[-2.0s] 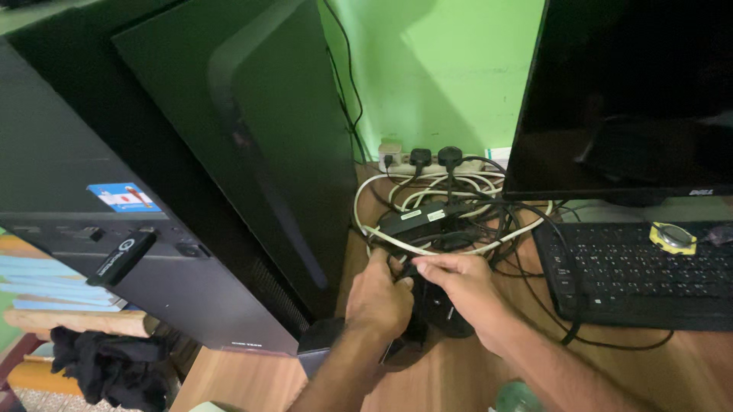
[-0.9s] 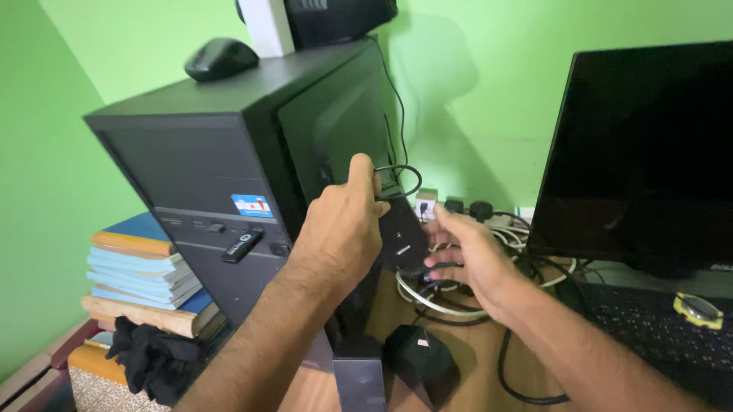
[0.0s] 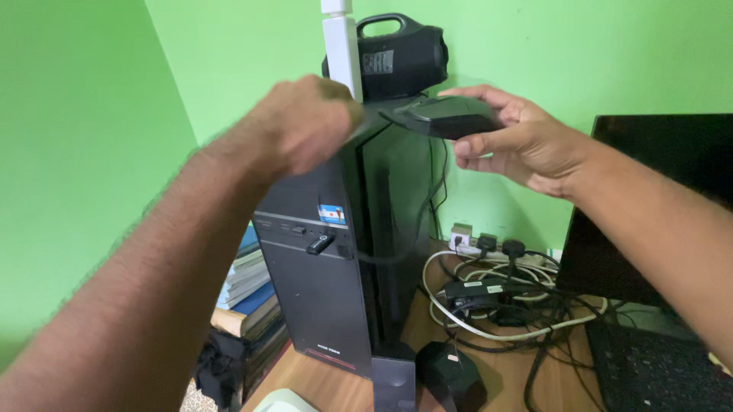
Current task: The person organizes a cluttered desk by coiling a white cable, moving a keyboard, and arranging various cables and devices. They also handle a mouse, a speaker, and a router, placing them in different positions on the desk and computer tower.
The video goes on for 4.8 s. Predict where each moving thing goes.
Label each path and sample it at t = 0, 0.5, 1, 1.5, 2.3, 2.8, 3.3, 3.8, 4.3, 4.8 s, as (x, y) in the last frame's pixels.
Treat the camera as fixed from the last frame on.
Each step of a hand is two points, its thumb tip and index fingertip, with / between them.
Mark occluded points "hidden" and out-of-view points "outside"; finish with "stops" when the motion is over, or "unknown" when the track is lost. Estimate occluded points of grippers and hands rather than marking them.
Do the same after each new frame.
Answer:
black wired mouse: (447, 117) (415, 108) (358, 76) (342, 98) (341, 107) (336, 104) (342, 106) (345, 101) (347, 105) (361, 96)
black and grey mouse: hidden hidden hidden hidden (310, 103) (316, 105) (322, 108) (327, 102) (328, 104) hidden
left hand: (352, 121)/(359, 114) (416, 123)/(386, 121) (372, 86)/(327, 90) (359, 112)/(316, 117) (304, 107)/(281, 91) (310, 106)/(309, 81) (319, 116)/(321, 95) (320, 111)/(322, 88) (323, 107)/(325, 87) (356, 96)/(345, 87)
right hand: (461, 149)/(442, 101) (429, 145)/(400, 85) (375, 97)/(382, 80) (344, 129)/(345, 123) (349, 121)/(370, 98) (342, 121)/(356, 99) (345, 121)/(364, 106) (349, 118)/(367, 104) (368, 115)/(372, 107) (400, 125)/(410, 107)

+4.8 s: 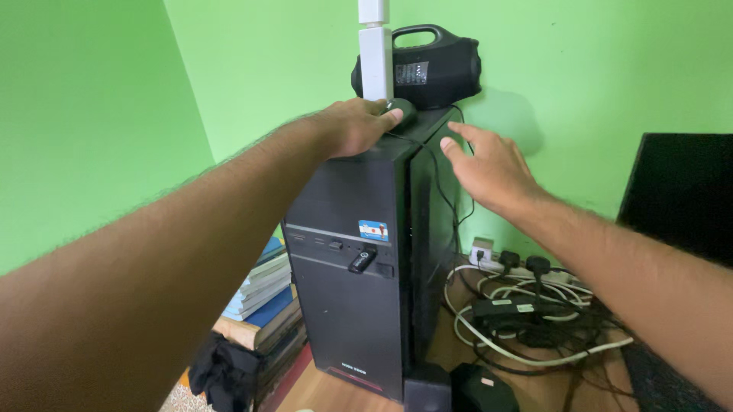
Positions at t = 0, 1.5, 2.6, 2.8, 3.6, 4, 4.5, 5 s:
small black speaker with sticker: (482, 389) (482, 389) (463, 392) (462, 388) outside outside (495, 409) (489, 400)
small black speaker: (427, 389) (427, 389) (427, 389) (427, 389) outside outside outside outside
black power adapter: (507, 309) (507, 309) (507, 309) (507, 309) (507, 309) (507, 309) (507, 309) (522, 314)
left hand: (399, 112)/(383, 102) outside/(531, 346) outside outside outside/(466, 376) outside/(510, 377) (496, 405)/(474, 377) (517, 323)/(492, 311)
right hand: (444, 144)/(452, 124) outside/(641, 351) outside/(481, 396) outside/(465, 384) outside/(480, 392) outside/(498, 378) (524, 391)/(516, 389) (566, 318)/(575, 337)

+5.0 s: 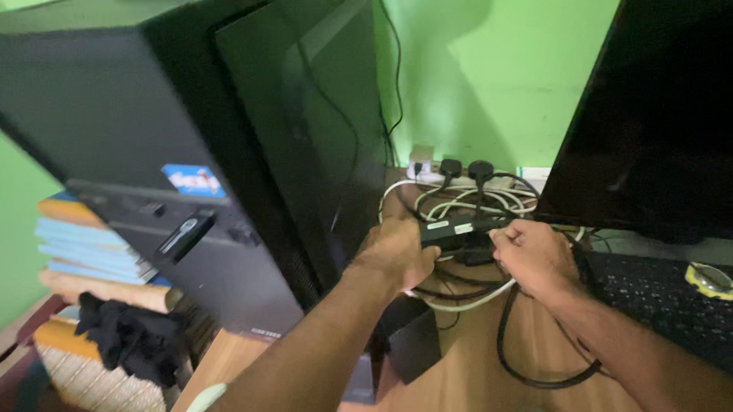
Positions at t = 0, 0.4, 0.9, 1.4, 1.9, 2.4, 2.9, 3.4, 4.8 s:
black power adapter: (451, 231) (455, 228) (456, 236) (453, 248) (443, 239) (439, 235) (432, 237) (425, 226) (412, 213)
tangle of black and white cables: (475, 257) (475, 257) (475, 257) (475, 257) (475, 257) (486, 255) (482, 257) (475, 253) (475, 242)
black keyboard: (670, 300) (670, 300) (670, 300) (670, 300) (670, 300) (670, 300) (670, 300) (670, 300) (709, 294)
left hand: (436, 255)/(411, 242) (444, 220)/(422, 231) (437, 215)/(416, 229) (422, 245)/(399, 246) (432, 252)/(409, 242) (424, 246)/(408, 219) (415, 247)/(398, 221) (407, 242)/(383, 222) (512, 328)/(538, 293)
right hand: (492, 236)/(501, 254) (478, 230)/(489, 211) (470, 217)/(479, 236) (491, 222)/(492, 235) (495, 228)/(490, 227) (547, 248)/(557, 257) (551, 319)/(620, 317) (490, 287)/(528, 283) (640, 253)/(650, 259)

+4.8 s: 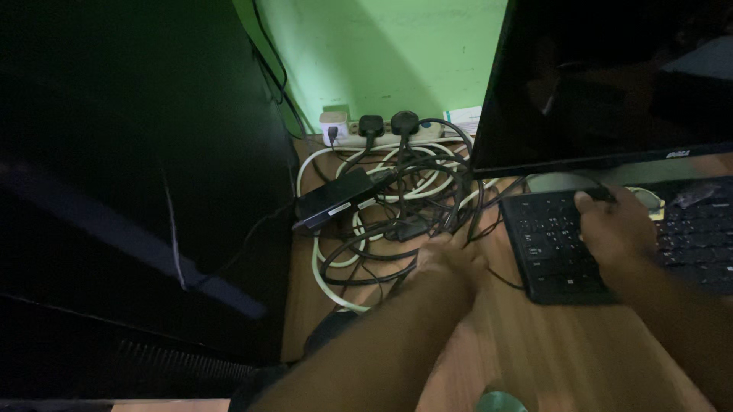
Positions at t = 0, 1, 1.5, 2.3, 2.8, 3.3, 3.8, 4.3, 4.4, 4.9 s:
tangle of black and white cables: (401, 217) (379, 189) (393, 202) (402, 222) stops
black keyboard: (653, 243) (646, 236) (685, 239) outside outside outside outside outside outside outside
black Dell monitor: (619, 80) (619, 80) (619, 80) (619, 80) (619, 80) (619, 80) (619, 80) (619, 80) (619, 80) (612, 98)
left hand: (455, 304)/(479, 258) (404, 227)/(422, 200) (467, 249)/(456, 223) (554, 294)/(529, 266) (579, 275)/(550, 272) (529, 269)/(523, 271) (504, 267)/(493, 275) (500, 257)/(462, 262) (527, 239)/(483, 232) (499, 154)/(455, 175)
right hand: (577, 196)/(587, 199) (487, 212)/(484, 208) (492, 240)/(487, 202) (612, 267)/(628, 229) outside outside outside outside outside outside

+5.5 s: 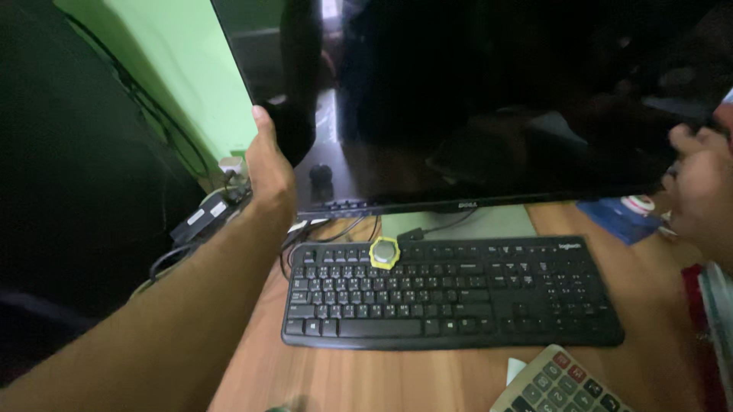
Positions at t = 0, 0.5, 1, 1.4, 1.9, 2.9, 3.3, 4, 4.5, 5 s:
black keyboard: (449, 292) (449, 292) (449, 292) (449, 292) (449, 292) (449, 292) (449, 292) (449, 292) (433, 272) (442, 261)
black Dell monitor: (475, 97) (475, 76) (456, 81) (458, 82) (442, 90) (440, 79) (437, 83) (400, 152) stops
left hand: (254, 112)/(271, 122) (247, 84)/(283, 112) (220, 87)/(237, 103) (222, 91)/(244, 113) (218, 68)/(250, 66) (232, 77)/(265, 69) (235, 75)/(258, 72) (340, 188)/(295, 199) (349, 307)/(283, 297) (347, 279)/(294, 260)
right hand: (698, 135)/(679, 146) (715, 106)/(691, 123) (685, 101)/(664, 121) (684, 91)/(677, 91) (659, 101)/(655, 104) (646, 88)/(656, 80) (649, 89)/(654, 81) (552, 193)/(573, 156) (535, 252)/(550, 221) (520, 278)/(570, 232)

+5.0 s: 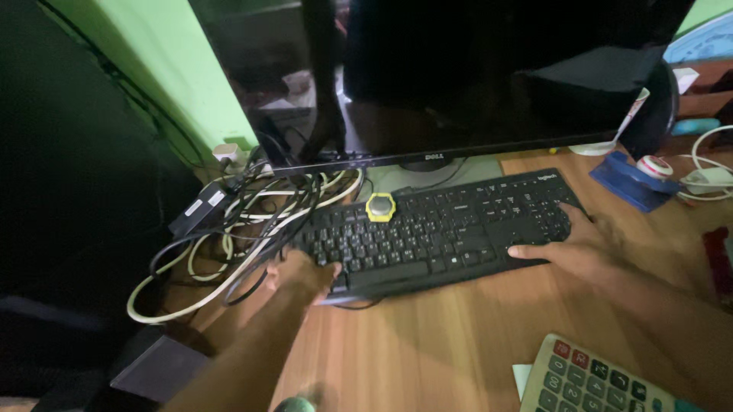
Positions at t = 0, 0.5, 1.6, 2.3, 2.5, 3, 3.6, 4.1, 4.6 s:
black keyboard: (441, 237) (446, 218) (462, 217) (445, 219) (443, 219) (451, 208) (463, 216) (455, 224) (447, 213)
yellow watch: (380, 207) (380, 207) (381, 194) (393, 219) (397, 227) (405, 244) (442, 243) hidden hidden
left hand: (340, 265)/(283, 248) (342, 230)/(305, 207) (353, 290)/(309, 242) (401, 331)/(403, 298) (411, 360)/(413, 298) (402, 318)/(385, 264) (326, 235)/(326, 226) (321, 191)/(324, 198) (351, 291)/(329, 220)
right hand: (517, 256)/(566, 207) (541, 268)/(566, 209) (406, 266)/(371, 197) (418, 274)/(381, 235) (427, 277)/(378, 234) (410, 259)/(379, 222) (453, 260)/(417, 228) (449, 267)/(404, 243) (452, 270)/(414, 238)

